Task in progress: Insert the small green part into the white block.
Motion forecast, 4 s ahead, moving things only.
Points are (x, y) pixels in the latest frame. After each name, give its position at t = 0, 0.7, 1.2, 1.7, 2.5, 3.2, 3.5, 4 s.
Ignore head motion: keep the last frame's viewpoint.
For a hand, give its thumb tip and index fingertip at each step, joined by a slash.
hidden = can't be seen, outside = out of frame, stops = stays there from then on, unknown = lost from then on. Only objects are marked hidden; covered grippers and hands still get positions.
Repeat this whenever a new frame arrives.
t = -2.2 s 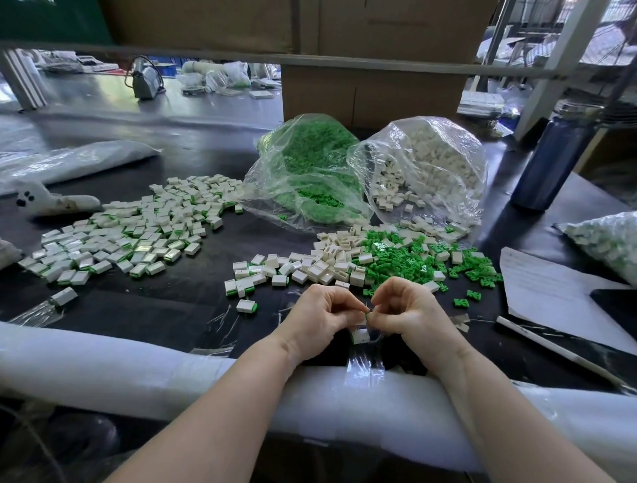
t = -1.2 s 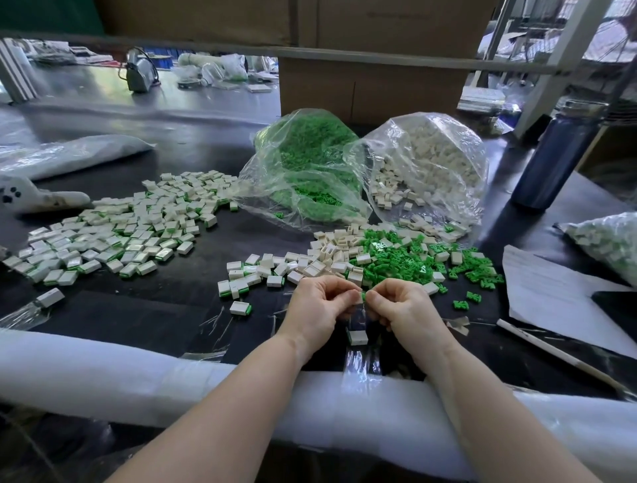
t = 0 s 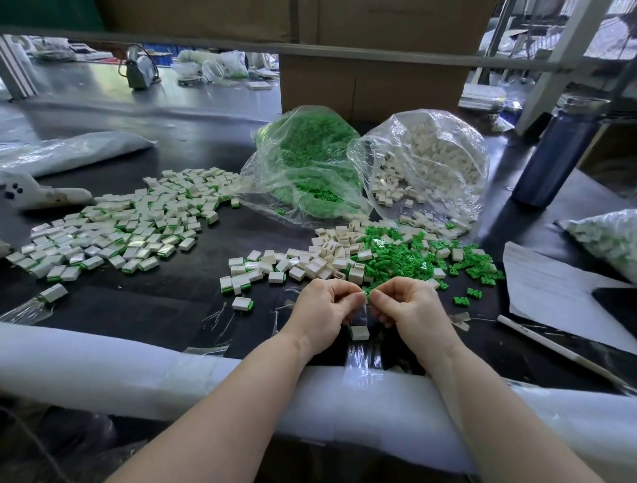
white plastic block: (363, 295) (363, 297) (363, 297) (365, 304) (365, 307) (367, 308) (368, 293) (366, 290)
small green part: (368, 293) (369, 295) (370, 296) (370, 303) (371, 307) (372, 297) (372, 292) (372, 291)
right hand: (366, 292)/(368, 299) (368, 290)/(368, 289) (368, 294)/(370, 301) (368, 299)/(371, 308) (367, 306)/(369, 311) (365, 301)/(370, 311) (369, 288)/(372, 299) (371, 287)/(369, 288)

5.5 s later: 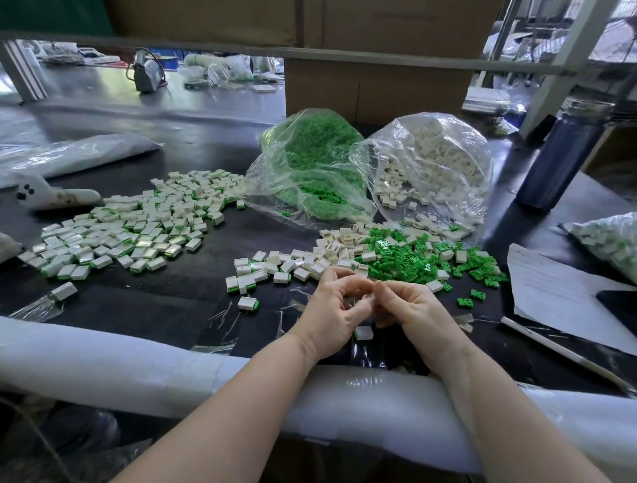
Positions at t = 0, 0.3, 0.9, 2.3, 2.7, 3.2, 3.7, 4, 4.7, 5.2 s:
white plastic block: (367, 298) (368, 300) hidden (366, 293) (292, 269) hidden hidden hidden hidden hidden
small green part: hidden hidden hidden (371, 293) (299, 261) hidden hidden hidden hidden hidden
white plastic block: hidden hidden hidden hidden hidden hidden hidden hidden (347, 284) (364, 293)
small green part: hidden hidden hidden hidden hidden (384, 301) (384, 301) (385, 299) (380, 286) (373, 291)
left hand: (376, 295)/(383, 292) (379, 300)/(386, 295) (377, 309)/(388, 304) (371, 293)/(370, 287) (296, 264)/(300, 250) (300, 274)/(283, 261) (317, 277)/(305, 263) (319, 273)/(305, 271) (353, 285)/(357, 275) (363, 292)/(367, 286)
right hand: (374, 283)/(354, 296) (371, 290)/(360, 299) (368, 297)/(356, 298) (375, 286)/(375, 289) (376, 290)/(380, 295) (380, 289)/(383, 295) (394, 287)/(395, 292) (382, 293)/(386, 284) (381, 287)/(375, 278) (372, 293)/(373, 290)

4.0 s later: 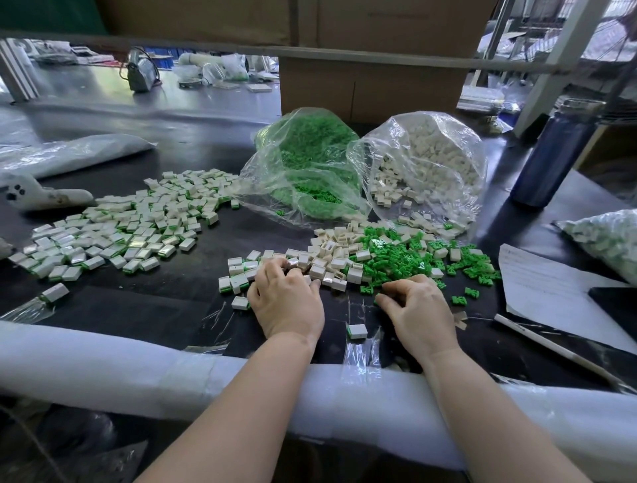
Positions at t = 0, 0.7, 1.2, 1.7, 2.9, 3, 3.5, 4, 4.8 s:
white plastic block: hidden (341, 283) (358, 292) (359, 294) (361, 289) (359, 292) (362, 301) (360, 295) hidden
small green part: (379, 298) (374, 285) (367, 290) (366, 293) (368, 290) (365, 292) hidden hidden hidden
left hand: (313, 273)/(300, 271) (347, 284)/(351, 274) (357, 291)/(361, 285) (358, 291)/(361, 287) (363, 288)/(366, 289) (358, 286)/(363, 294) (362, 296)/(364, 306) (363, 294)/(372, 289) (372, 301)/(375, 292)
right hand: (376, 291)/(381, 282) (375, 286)/(369, 276) (366, 292)/(367, 289) (366, 292)/(364, 292) (367, 289)/(366, 291) (366, 292)/(366, 296) (362, 300)/(363, 310) (363, 293)/(367, 297) (360, 287)/(348, 296)

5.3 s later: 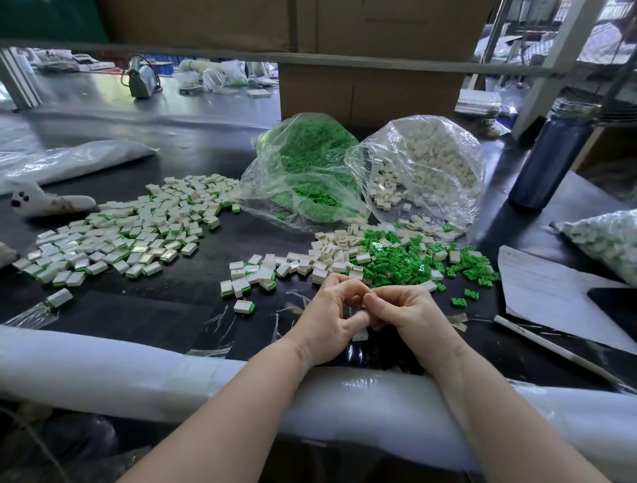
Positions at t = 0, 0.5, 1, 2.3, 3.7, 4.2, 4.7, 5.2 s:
left hand: (374, 313)/(379, 305) (371, 313)/(378, 306) (374, 313)/(379, 307) (371, 313)/(378, 308) (368, 314)/(378, 308) (371, 316)/(377, 310) (374, 303)/(378, 298) (360, 287)/(365, 278)
right hand: (360, 298)/(350, 301) (360, 300)/(351, 305) (361, 300)/(352, 304) (360, 299)/(351, 305) (362, 299)/(351, 305) (360, 301)/(353, 308) (369, 282)/(352, 302) (362, 295)/(364, 298)

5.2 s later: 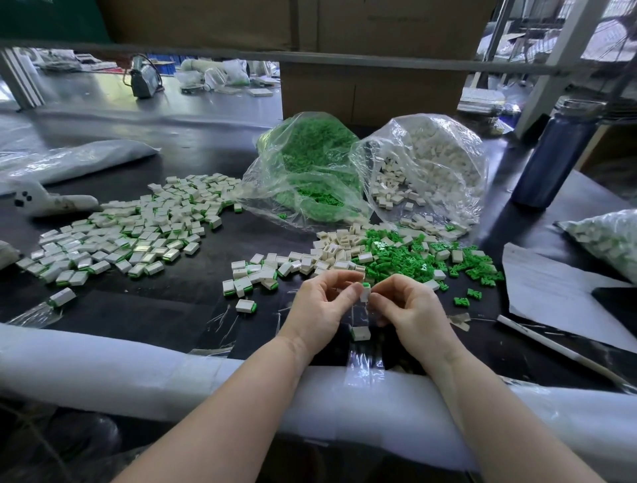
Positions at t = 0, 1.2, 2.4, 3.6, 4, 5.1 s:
white plastic block: (364, 293) (300, 279) hidden hidden hidden hidden
small green part: (365, 285) (302, 276) hidden hidden hidden hidden
white plastic block: hidden hidden hidden (360, 308) (359, 306) (357, 293)
left hand: (362, 286)/(367, 277) (304, 273)/(313, 263) (329, 271)/(304, 249) (363, 295)/(357, 285) (367, 298)/(361, 286) (363, 293)/(365, 289)
right hand: (365, 295)/(367, 297) (383, 286)/(382, 288) (383, 289)/(381, 291) (373, 295)/(370, 291) (376, 294)/(376, 293) (375, 286)/(376, 290)

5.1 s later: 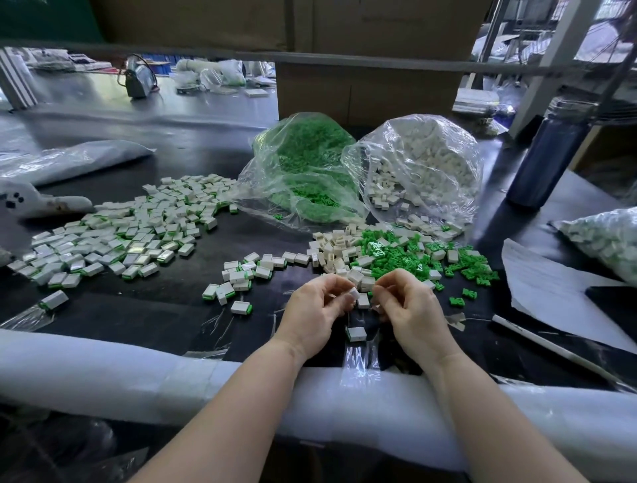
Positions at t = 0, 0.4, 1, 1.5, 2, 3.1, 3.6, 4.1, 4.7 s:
small green part: hidden (372, 290) (366, 293) (362, 297) stops
left hand: (359, 294)/(360, 289) (356, 293)/(364, 284) (349, 290)/(353, 281) (354, 295)/(354, 288) (357, 298)/(359, 298) (356, 296)/(361, 302) (358, 296)/(366, 298) (362, 301)/(365, 297) (360, 305)/(364, 302)
right hand: (371, 286)/(372, 291) (370, 295)/(371, 290) (365, 296)/(363, 292) (359, 299)/(363, 297) (358, 302)/(364, 298) (361, 300)/(363, 310) (358, 299)/(362, 304) (364, 297)/(365, 294) (359, 303)/(358, 299)

